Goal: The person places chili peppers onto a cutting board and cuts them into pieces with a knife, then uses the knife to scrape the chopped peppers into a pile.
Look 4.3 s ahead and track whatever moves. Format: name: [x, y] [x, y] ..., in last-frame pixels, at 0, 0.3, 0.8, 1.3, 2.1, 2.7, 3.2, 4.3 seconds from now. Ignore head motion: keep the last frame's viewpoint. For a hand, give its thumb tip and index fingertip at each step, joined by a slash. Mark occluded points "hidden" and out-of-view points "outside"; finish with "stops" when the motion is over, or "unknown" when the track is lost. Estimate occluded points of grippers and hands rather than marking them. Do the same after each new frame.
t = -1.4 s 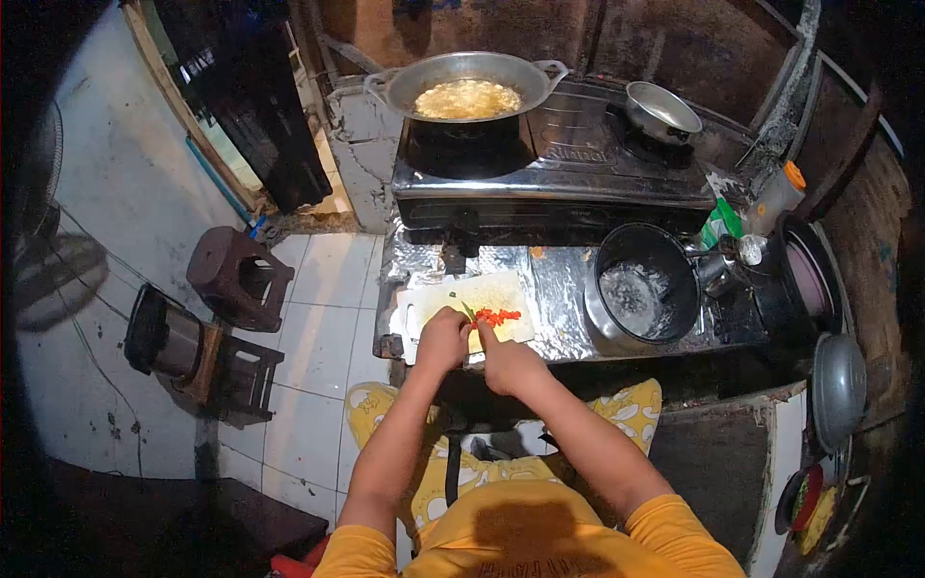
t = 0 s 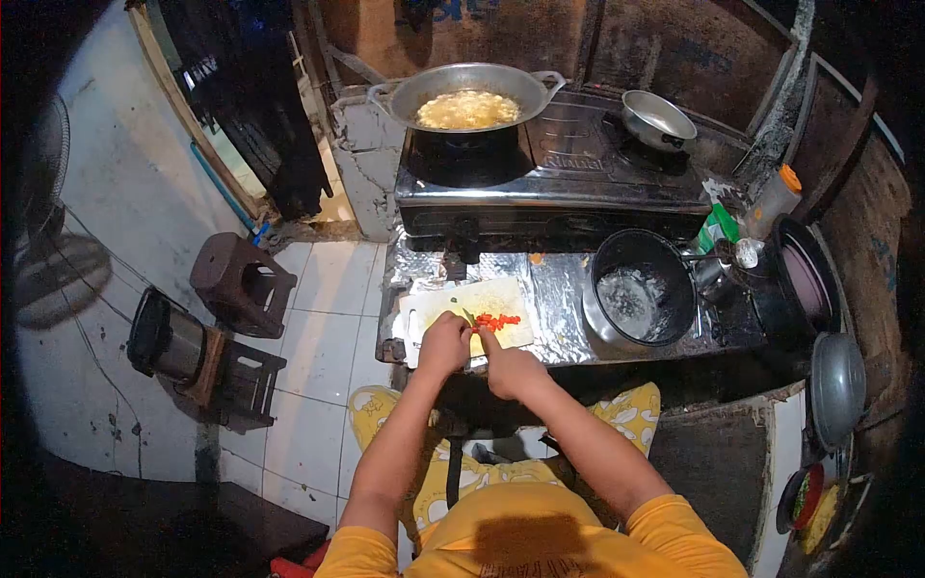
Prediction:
small kitchen knife: [474, 322] [474, 321] [472, 322] [472, 321] [472, 322] [471, 319] [476, 322] [536, 320]
left hand: [470, 331]/[465, 329] [471, 333]/[466, 333] [470, 333]/[464, 334] [470, 331]/[467, 332] [469, 332]/[466, 330] [471, 332]/[467, 332] [453, 321]/[452, 320] [406, 364]/[405, 358]
right hand: [501, 373]/[489, 325] [496, 375]/[489, 328] [493, 376]/[489, 328] [490, 380]/[487, 331] [495, 377]/[489, 329] [488, 371]/[483, 329] [491, 371]/[491, 325] [549, 347]/[553, 332]

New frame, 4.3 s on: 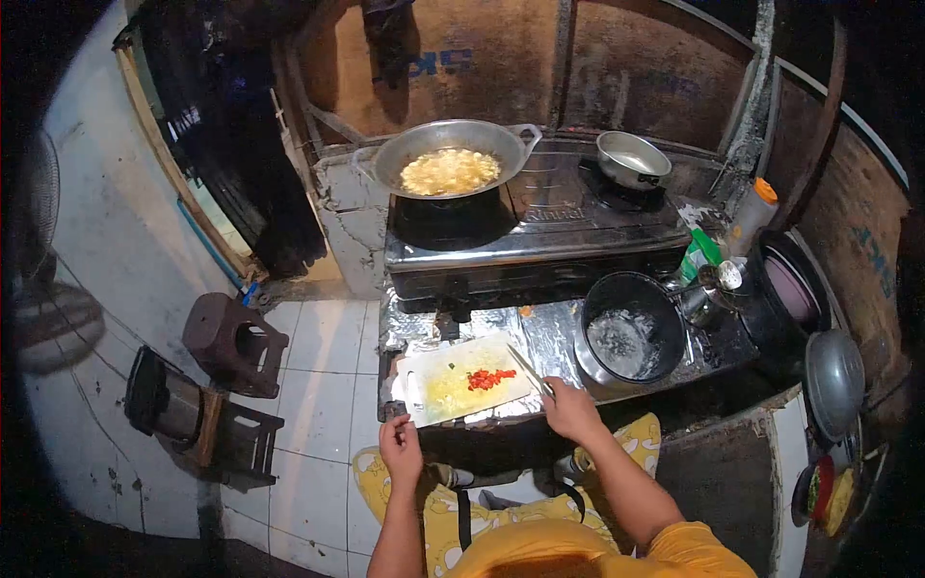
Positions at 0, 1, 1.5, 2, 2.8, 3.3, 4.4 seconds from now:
small kitchen knife: [532, 373] [462, 394] [451, 380] [502, 384] [500, 383] [454, 382] [457, 373]
chopped red chili pieces: [488, 379] [457, 378] [441, 375] stops
right hand: [547, 396]/[549, 381] [461, 418]/[475, 408] [462, 412]/[470, 395] [506, 412]/[518, 398] [505, 414]/[519, 401] [460, 407]/[472, 399] [476, 395]/[479, 380]

